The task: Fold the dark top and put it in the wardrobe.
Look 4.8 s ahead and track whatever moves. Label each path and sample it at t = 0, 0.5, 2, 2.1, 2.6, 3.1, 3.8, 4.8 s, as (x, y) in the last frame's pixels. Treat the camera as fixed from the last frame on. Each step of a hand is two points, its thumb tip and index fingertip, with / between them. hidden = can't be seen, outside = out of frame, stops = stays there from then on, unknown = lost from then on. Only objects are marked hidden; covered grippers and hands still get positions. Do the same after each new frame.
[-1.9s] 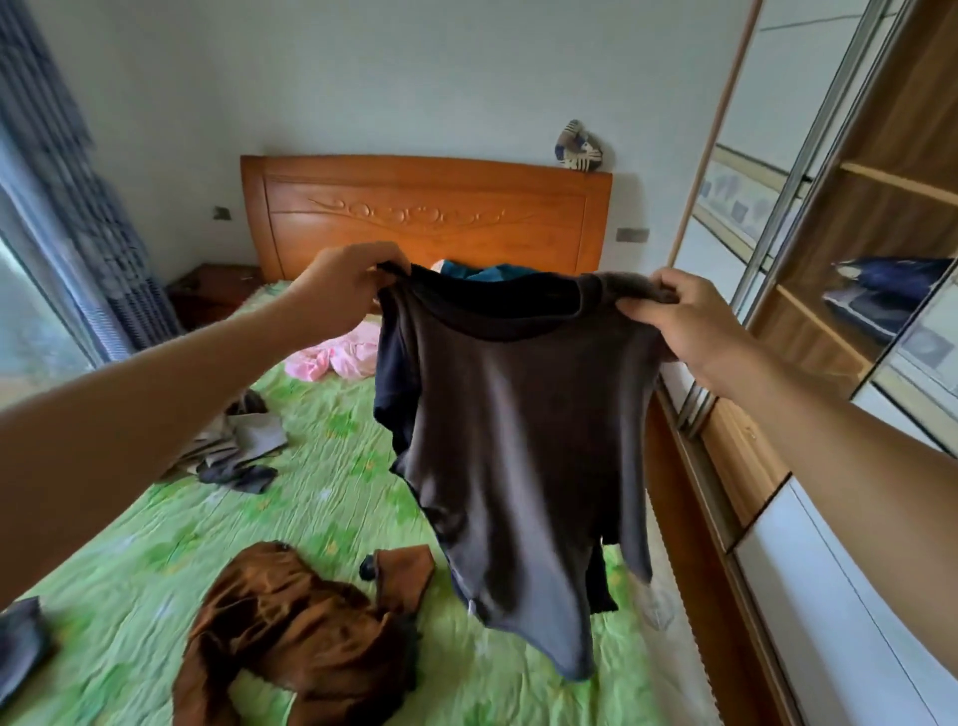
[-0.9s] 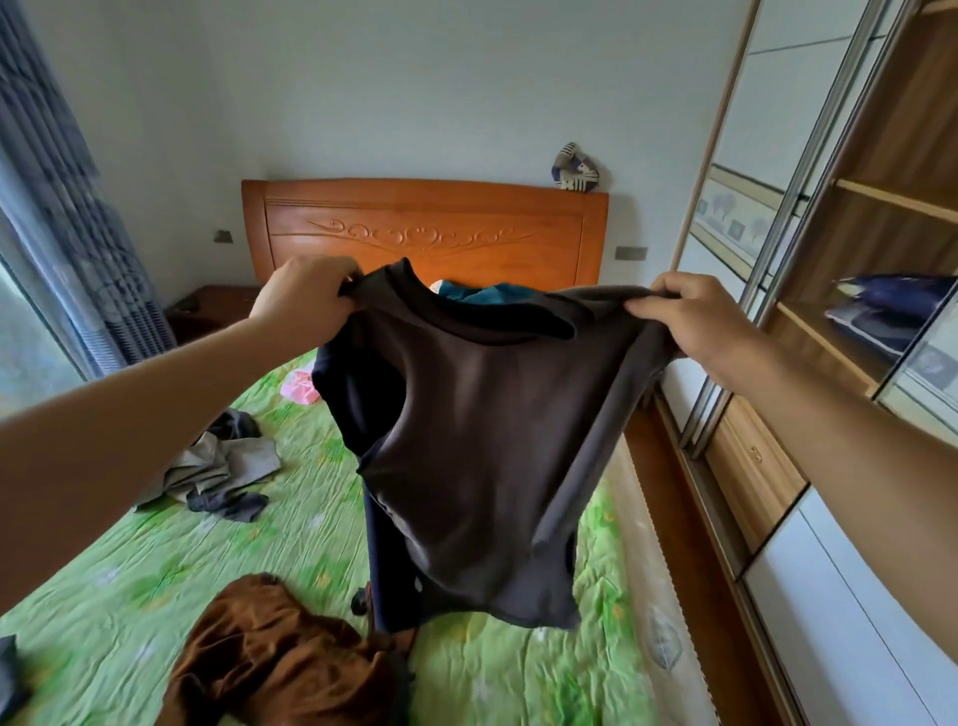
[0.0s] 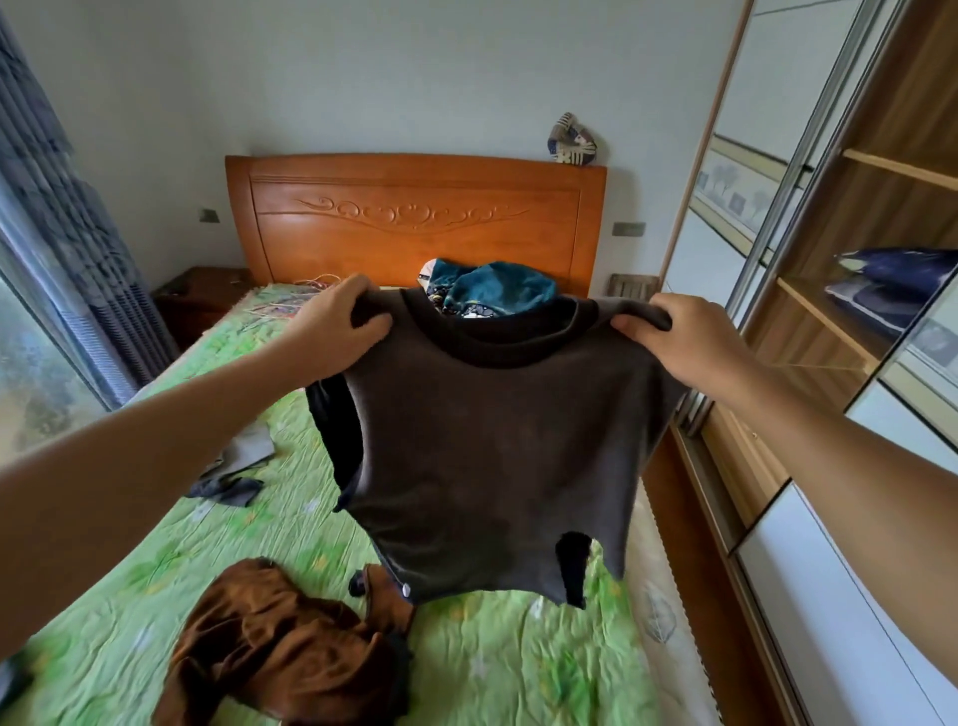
dark gray and navy top: (491, 446) (498, 467) (498, 326) (504, 309) (521, 476) (510, 595) (511, 633) (513, 569)
left hand: (384, 319)/(376, 305) (372, 345)/(382, 324) (404, 224)/(420, 224) (407, 227)/(423, 225) (438, 493)/(450, 495) outside outside (466, 637)/(476, 612)
right hand: (615, 317)/(645, 339) (625, 325)/(641, 355) (623, 222)/(615, 217) (630, 221)/(621, 216) (614, 490)/(600, 489) outside outside (556, 646)/(550, 623)

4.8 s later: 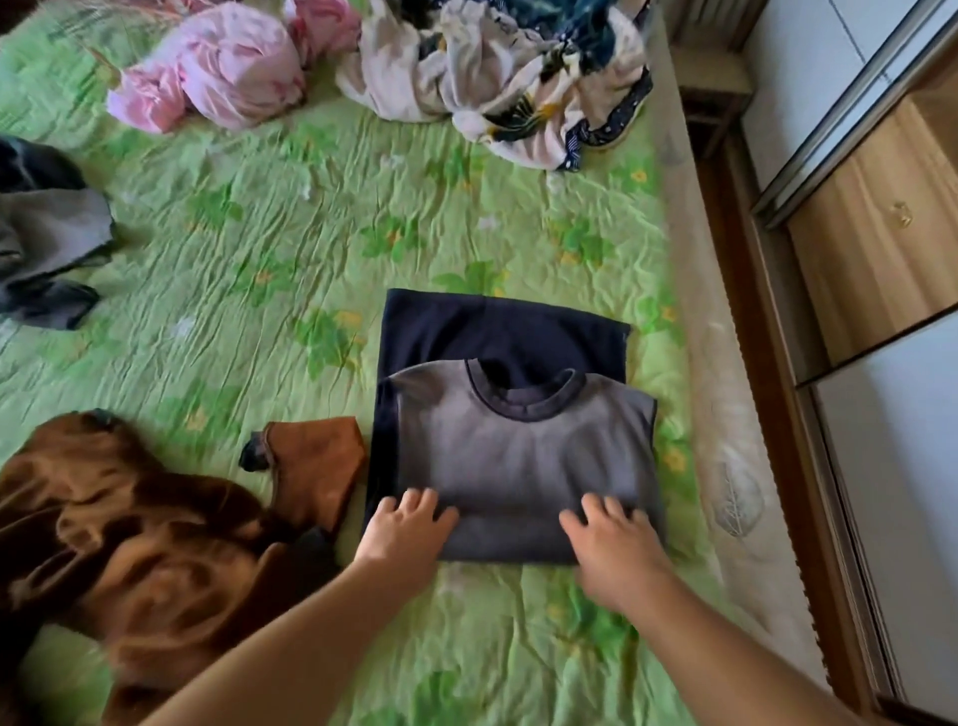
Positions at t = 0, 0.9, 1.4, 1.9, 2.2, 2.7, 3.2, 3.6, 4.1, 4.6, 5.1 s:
dark gray and navy top: (512, 437) (510, 558) (505, 556) (502, 508) (495, 507) (504, 510) (506, 515) (523, 561) (523, 579) (512, 590) (485, 596)
left hand: (431, 543)/(449, 501) (458, 644)/(441, 612) (409, 477)/(414, 471) (424, 420)/(423, 383) (452, 477)/(443, 427) (437, 548)/(427, 493) (368, 610)/(335, 580) (354, 649)/(343, 640) (385, 635)/(352, 598) (384, 613)/(356, 558) (395, 632)/(354, 571)
right hand: (579, 557)/(570, 519) (547, 636)/(572, 627) (601, 496)/(613, 495) (550, 450)/(564, 409) (515, 479)/(531, 426) (567, 546)/(593, 498) (643, 626)/(654, 626) (697, 671)/(712, 663) (664, 671)/(696, 614) (457, 522)/(458, 467) (402, 465)/(407, 444)

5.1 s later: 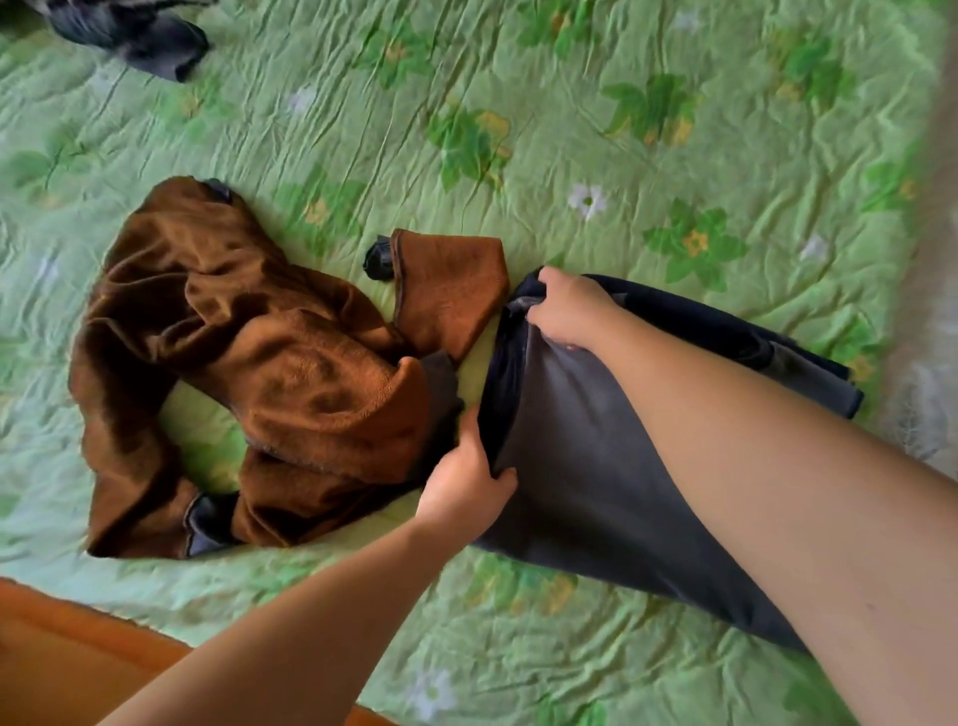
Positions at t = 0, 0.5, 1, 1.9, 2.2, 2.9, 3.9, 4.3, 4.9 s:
dark gray and navy top: (606, 457) (773, 482) (758, 476) (696, 430) (663, 418) (658, 417) outside hidden hidden
left hand: (508, 467)/(471, 403) (727, 571)/(701, 544) (782, 582)/(780, 530) (578, 348)/(533, 303) (588, 400)/(589, 341) (538, 385)/(555, 367) outside unknown
right hand: (535, 307)/(539, 287) (813, 324)/(795, 346) (831, 390)/(885, 352) (807, 411)/(822, 430) (721, 433)/(770, 377) (752, 426)/(775, 389) unknown

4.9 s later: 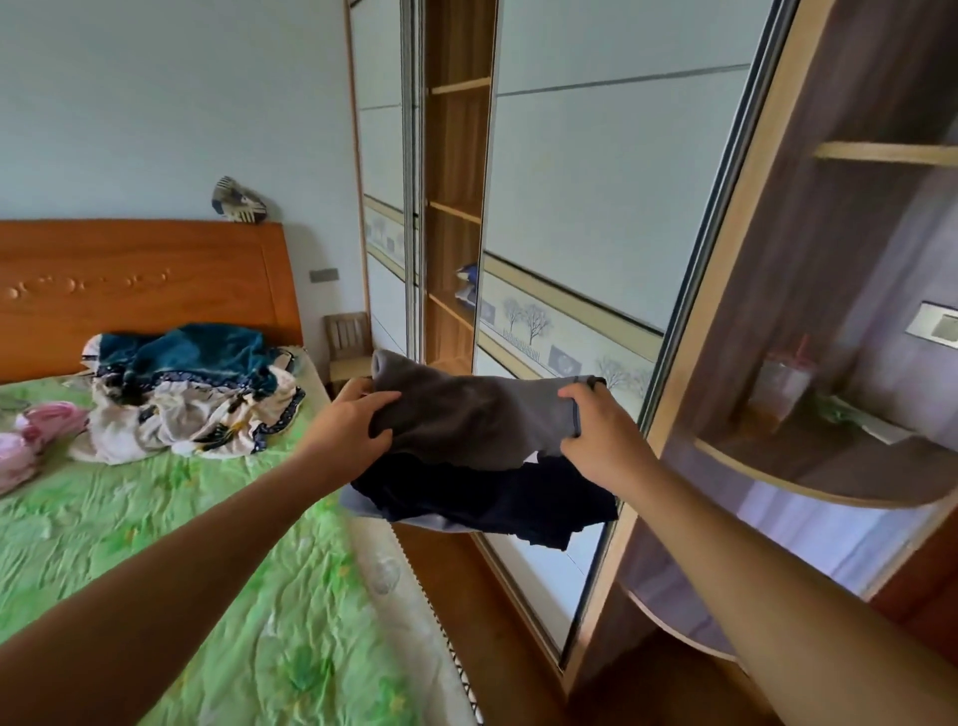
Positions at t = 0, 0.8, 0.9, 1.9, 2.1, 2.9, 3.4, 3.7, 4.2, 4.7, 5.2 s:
dark gray and navy top: (479, 452) (464, 385) (454, 377) (369, 325) (363, 308) (357, 265) (384, 204) (424, 191) (488, 193) (506, 213) (520, 217)
left hand: (390, 435)/(395, 394) (414, 377)/(409, 362) (403, 369)/(398, 354) (327, 319)/(319, 308) (321, 302)/(316, 293) (325, 256)/(318, 246) (357, 193)/(356, 179) (399, 178)/(401, 166) (461, 178)/(470, 171) (498, 195)/(508, 193) (514, 209)/(525, 209)
right hand: (567, 437)/(560, 394) (512, 353)/(500, 326) (497, 347)/(486, 318) (403, 302)/(393, 281) (393, 287)/(384, 267) (383, 249)/(379, 232) (412, 189)/(411, 175) (451, 172)/(454, 161) (511, 180)/(524, 166) (521, 201)/(533, 200) (511, 208)/(533, 211)

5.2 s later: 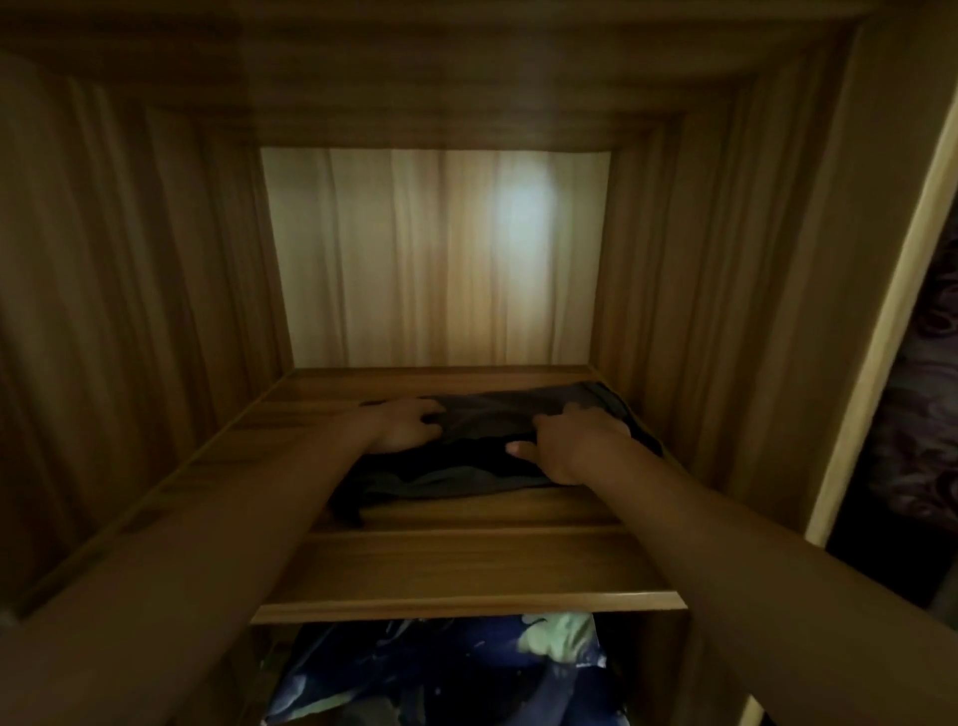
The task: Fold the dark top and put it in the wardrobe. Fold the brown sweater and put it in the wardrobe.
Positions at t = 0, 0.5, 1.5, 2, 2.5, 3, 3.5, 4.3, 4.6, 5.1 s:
dark gray and navy top: (486, 446) (501, 419) (570, 452) (555, 411) (553, 415) (546, 418) (546, 418) hidden hidden hidden
left hand: (441, 428)/(444, 409) (466, 392)/(472, 404) (518, 490)/(528, 447) (541, 464)/(533, 420) (481, 445)/(475, 424) (467, 457)/(465, 445) (710, 651)/(672, 597) outside outside outside
right hand: (505, 443)/(541, 419) (543, 414)/(546, 394) (551, 416)/(566, 410) (566, 424)/(569, 414) (565, 439)/(571, 417) (601, 486)/(617, 483) outside unknown

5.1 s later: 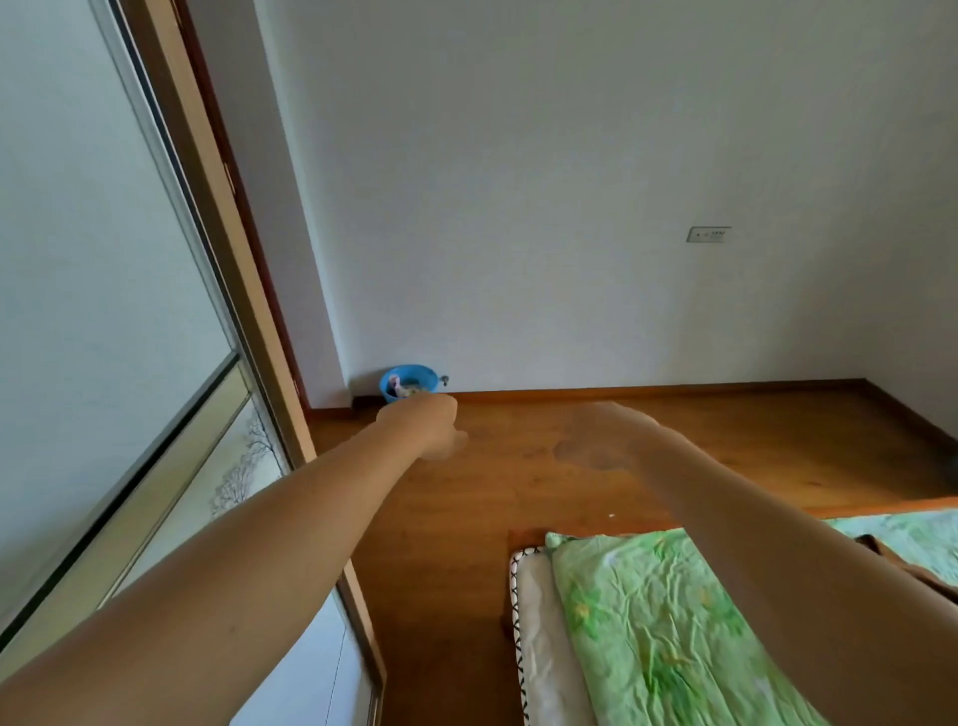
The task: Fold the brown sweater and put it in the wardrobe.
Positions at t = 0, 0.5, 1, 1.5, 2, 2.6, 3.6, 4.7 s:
brown sweater: (913, 566) (913, 566) (913, 566) (913, 566) (913, 566) (913, 566) (913, 566) (910, 627)
left hand: (460, 431)/(445, 434) (467, 344)/(459, 346) (493, 296)/(486, 296) (532, 272)/(532, 272) (654, 289)/(653, 290) (857, 357)/(865, 360) (957, 553)/outside outside
right hand: (561, 448)/(562, 436) (551, 351)/(555, 352) (564, 304)/(572, 304) (584, 273)/(595, 275) (697, 303)/(713, 310) (878, 395)/(894, 408) (940, 574)/(940, 597) outside

